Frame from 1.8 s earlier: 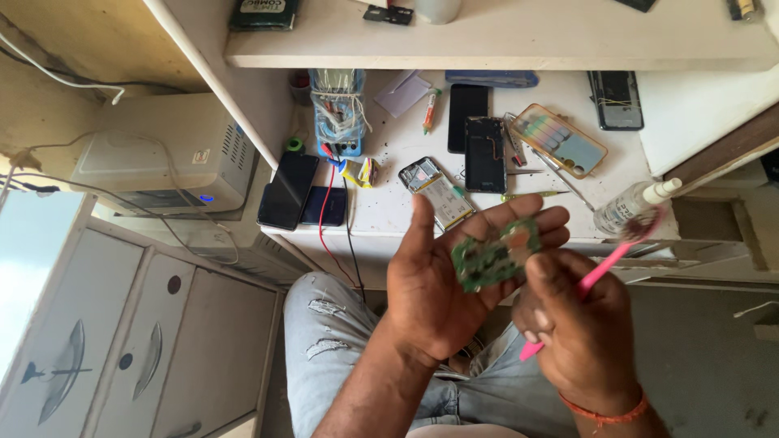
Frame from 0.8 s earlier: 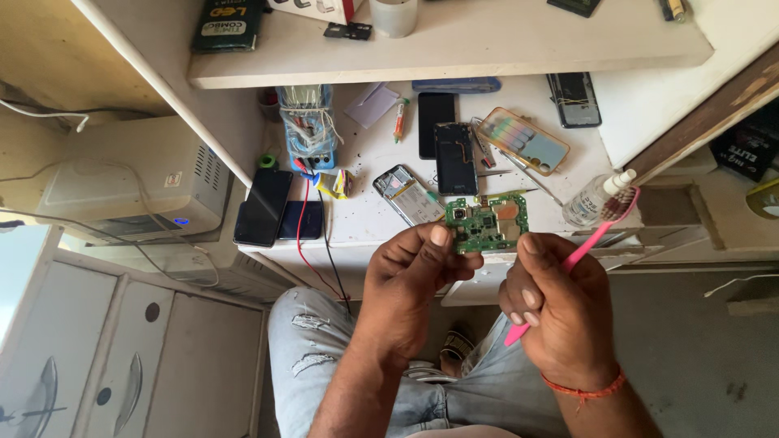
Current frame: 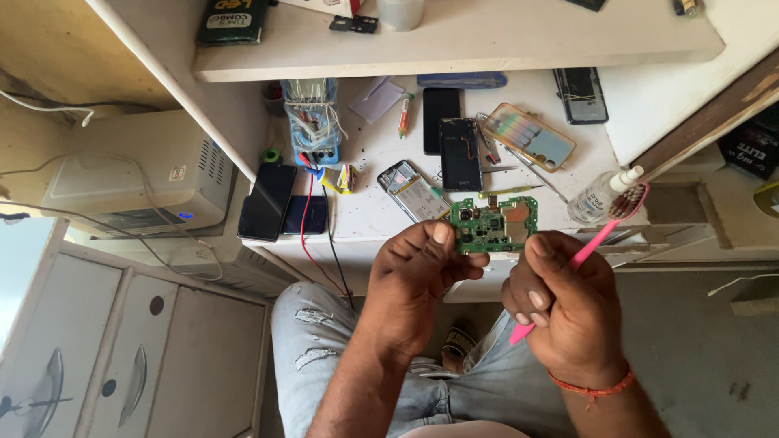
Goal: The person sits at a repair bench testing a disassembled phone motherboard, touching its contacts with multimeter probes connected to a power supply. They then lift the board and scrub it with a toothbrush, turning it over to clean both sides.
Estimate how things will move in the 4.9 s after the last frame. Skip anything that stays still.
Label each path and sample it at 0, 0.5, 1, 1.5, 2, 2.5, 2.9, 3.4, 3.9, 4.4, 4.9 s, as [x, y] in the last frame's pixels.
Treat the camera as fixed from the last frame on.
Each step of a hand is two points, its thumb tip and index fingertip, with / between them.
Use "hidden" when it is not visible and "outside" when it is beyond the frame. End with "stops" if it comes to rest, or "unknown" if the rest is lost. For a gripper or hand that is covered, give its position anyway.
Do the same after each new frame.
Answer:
green phone motherboard: [494, 225] [495, 230] [489, 246] [491, 248] [490, 247] [502, 240] [499, 232] [486, 221] [488, 221] [487, 225] [493, 241]
pink toothbrush: [582, 255] [585, 261] [588, 267] [587, 267] [584, 265] [589, 271] [588, 267] [588, 263] [594, 264] [593, 260] [580, 278]
left hand: [440, 228]/[466, 236] [443, 231]/[469, 237] [434, 227]/[453, 228] [435, 228]/[456, 232] [438, 228]/[456, 235] [438, 242]/[461, 237] [456, 253]/[455, 227] [442, 238]/[441, 217] [440, 238]/[440, 216] [439, 235]/[443, 210] [475, 259]/[484, 228]
right hand: [545, 243]/[533, 268] [546, 245]/[542, 283] [533, 257]/[519, 268] [536, 256]/[523, 271] [536, 253]/[522, 267] [543, 251]/[536, 273] [540, 248]/[534, 274] [534, 261]/[530, 219] [515, 262]/[533, 196] [511, 259]/[530, 199] [485, 283]/[505, 218]

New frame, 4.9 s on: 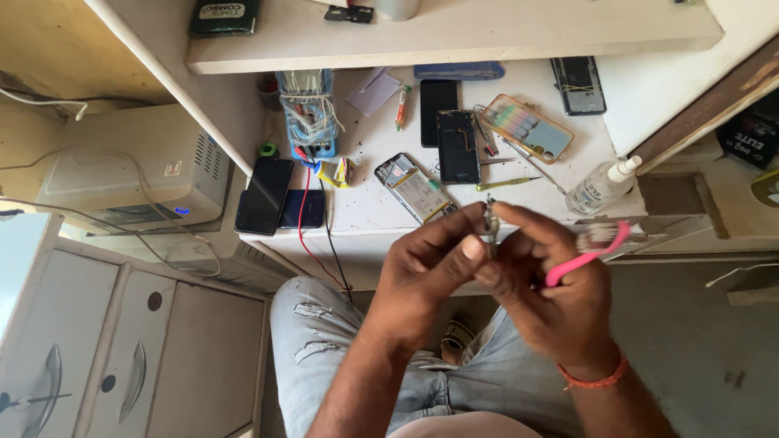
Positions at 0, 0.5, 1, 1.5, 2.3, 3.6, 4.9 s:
green phone motherboard: [491, 226] [468, 226] [464, 222] [468, 221] [487, 210] [474, 218] [462, 224]
pink toothbrush: [577, 262] [544, 254] [583, 249] [587, 249] [591, 233] [580, 252] [550, 252]
left hand: [472, 244]/[482, 215] [423, 204]/[485, 214] [409, 202]/[481, 208] [414, 203]/[485, 209] [435, 211]/[468, 215] [437, 216]/[455, 199] [432, 227]/[448, 202]
right hand: [482, 269]/[502, 203] [470, 260]/[484, 201] [500, 244]/[512, 203] [505, 244]/[515, 211] [518, 229]/[524, 226] [502, 230]/[516, 229] [489, 232]/[494, 211]

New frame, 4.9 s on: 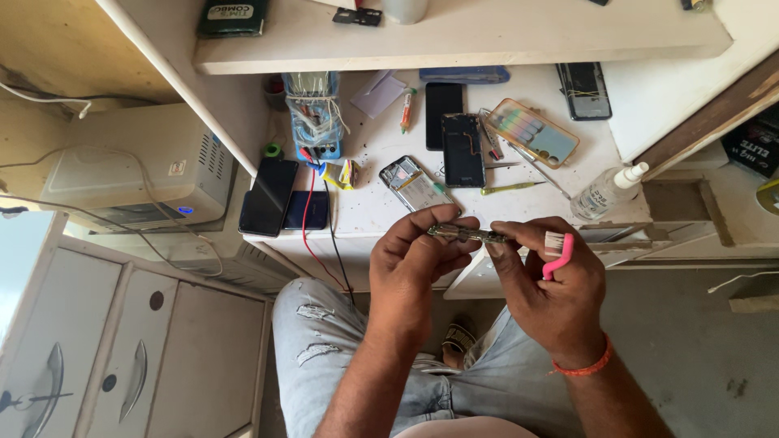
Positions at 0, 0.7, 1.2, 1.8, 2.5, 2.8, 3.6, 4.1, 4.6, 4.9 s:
green phone motherboard: [467, 234] [476, 229] [483, 229] [494, 230] [499, 234] [498, 234] [472, 216] [466, 219] [455, 229] [431, 215]
pink toothbrush: [555, 264] [554, 244] [554, 242] [567, 240] [577, 245] [577, 246] [552, 242] [542, 244] [534, 247] [523, 236]
left hand: [437, 236]/[454, 212] [450, 240]/[462, 246] [457, 243]/[470, 244] [465, 263]/[480, 237] [455, 256]/[475, 239] [453, 255]/[472, 237] [435, 244]/[449, 224] [436, 231]/[445, 222] [445, 233]/[454, 223] [416, 219]/[437, 216]
right hand: [494, 243]/[500, 222] [515, 238]/[509, 245] [501, 241]/[497, 240] [515, 233]/[512, 240] [518, 240]/[523, 251] [518, 242]/[522, 249] [500, 234]/[495, 242] [499, 236]/[490, 243] [486, 244]/[478, 244] [518, 234]/[487, 249]

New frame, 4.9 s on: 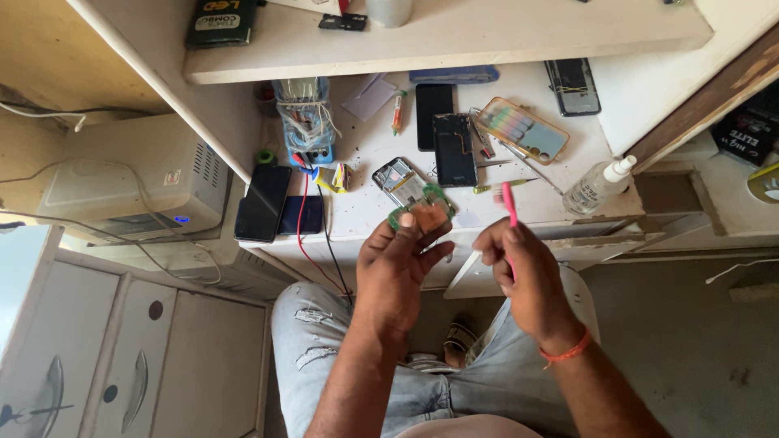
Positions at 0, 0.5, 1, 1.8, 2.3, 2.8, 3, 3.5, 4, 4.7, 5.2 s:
green phone motherboard: [422, 213] [427, 213] [432, 211] [438, 215] [451, 222] [448, 222] [448, 214] [446, 225] [454, 215] [451, 217] [459, 221]
pink toothbrush: [514, 231] [482, 234] [493, 230] [538, 235] [532, 236] [512, 235] [509, 235] [512, 232] [537, 251] [520, 258] [543, 225]
left hand: [408, 217]/[429, 214] [418, 228]/[433, 209] [404, 230]/[439, 203] [408, 234]/[441, 204] [424, 241]/[454, 211] [427, 244]/[450, 210] [427, 235]/[449, 208] [432, 239]/[451, 216] [433, 230]/[460, 214] [432, 237]/[455, 211] [442, 235]/[459, 214]
right hand: [509, 229]/[478, 244] [474, 240]/[473, 253] [489, 237]/[476, 252] [486, 238]/[492, 225] [475, 230]/[495, 214] [467, 228]/[492, 206] [470, 226]/[487, 206] [466, 224]/[487, 205] [473, 230]/[502, 211] [468, 235]/[486, 209] [474, 232]/[495, 227]

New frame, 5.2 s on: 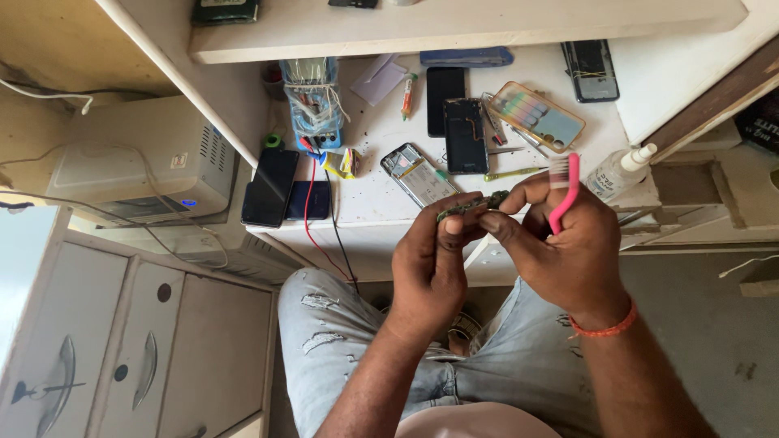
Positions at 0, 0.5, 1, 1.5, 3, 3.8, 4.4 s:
green phone motherboard: [472, 207] [458, 196] [460, 199] [470, 201] [460, 204] [466, 203] [461, 198]
pink toothbrush: [560, 212] [547, 228] [552, 205] [542, 193] [532, 225] [518, 227] [526, 241]
left hand: [454, 221]/[471, 200] [439, 212]/[460, 195] [447, 215]/[463, 193] [465, 219]/[467, 187] [448, 217]/[459, 195] [445, 210]/[469, 201] [454, 216]/[461, 188]
right hand: [487, 218]/[509, 214] [480, 213]/[497, 184] [485, 205]/[493, 205] [488, 201]/[489, 206] [474, 213]/[487, 203] [490, 206]/[495, 200] [475, 210]/[486, 187]

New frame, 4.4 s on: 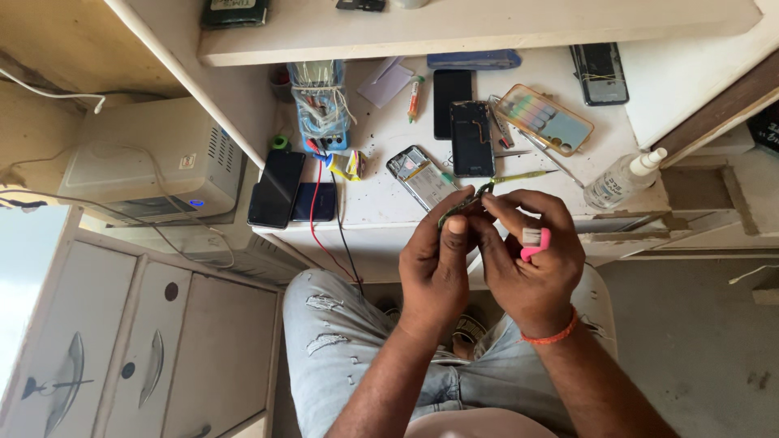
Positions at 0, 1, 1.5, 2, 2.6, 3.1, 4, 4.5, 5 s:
green phone motherboard: [466, 204] [478, 212] [478, 210] [475, 215] [475, 219] [473, 207] [468, 218] [467, 218] [450, 200]
pink toothbrush: [532, 249] [543, 235] [535, 233] [529, 225] [518, 221] [519, 243] [528, 237] [518, 230] [539, 237]
left hand: [459, 222]/[466, 194] [475, 228]/[481, 199] [474, 227]/[482, 200] [476, 228]/[481, 205] [473, 228]/[480, 208] [462, 221]/[476, 197] [462, 228]/[474, 208] [463, 228]/[476, 209] [432, 214]/[454, 202]
right hand: [480, 216]/[491, 194] [492, 221]/[507, 201] [490, 220]/[504, 203] [486, 221]/[505, 207] [494, 220]/[497, 202] [492, 224]/[493, 198] [483, 220]/[494, 214] [491, 219]/[501, 205] [479, 220]/[502, 196]

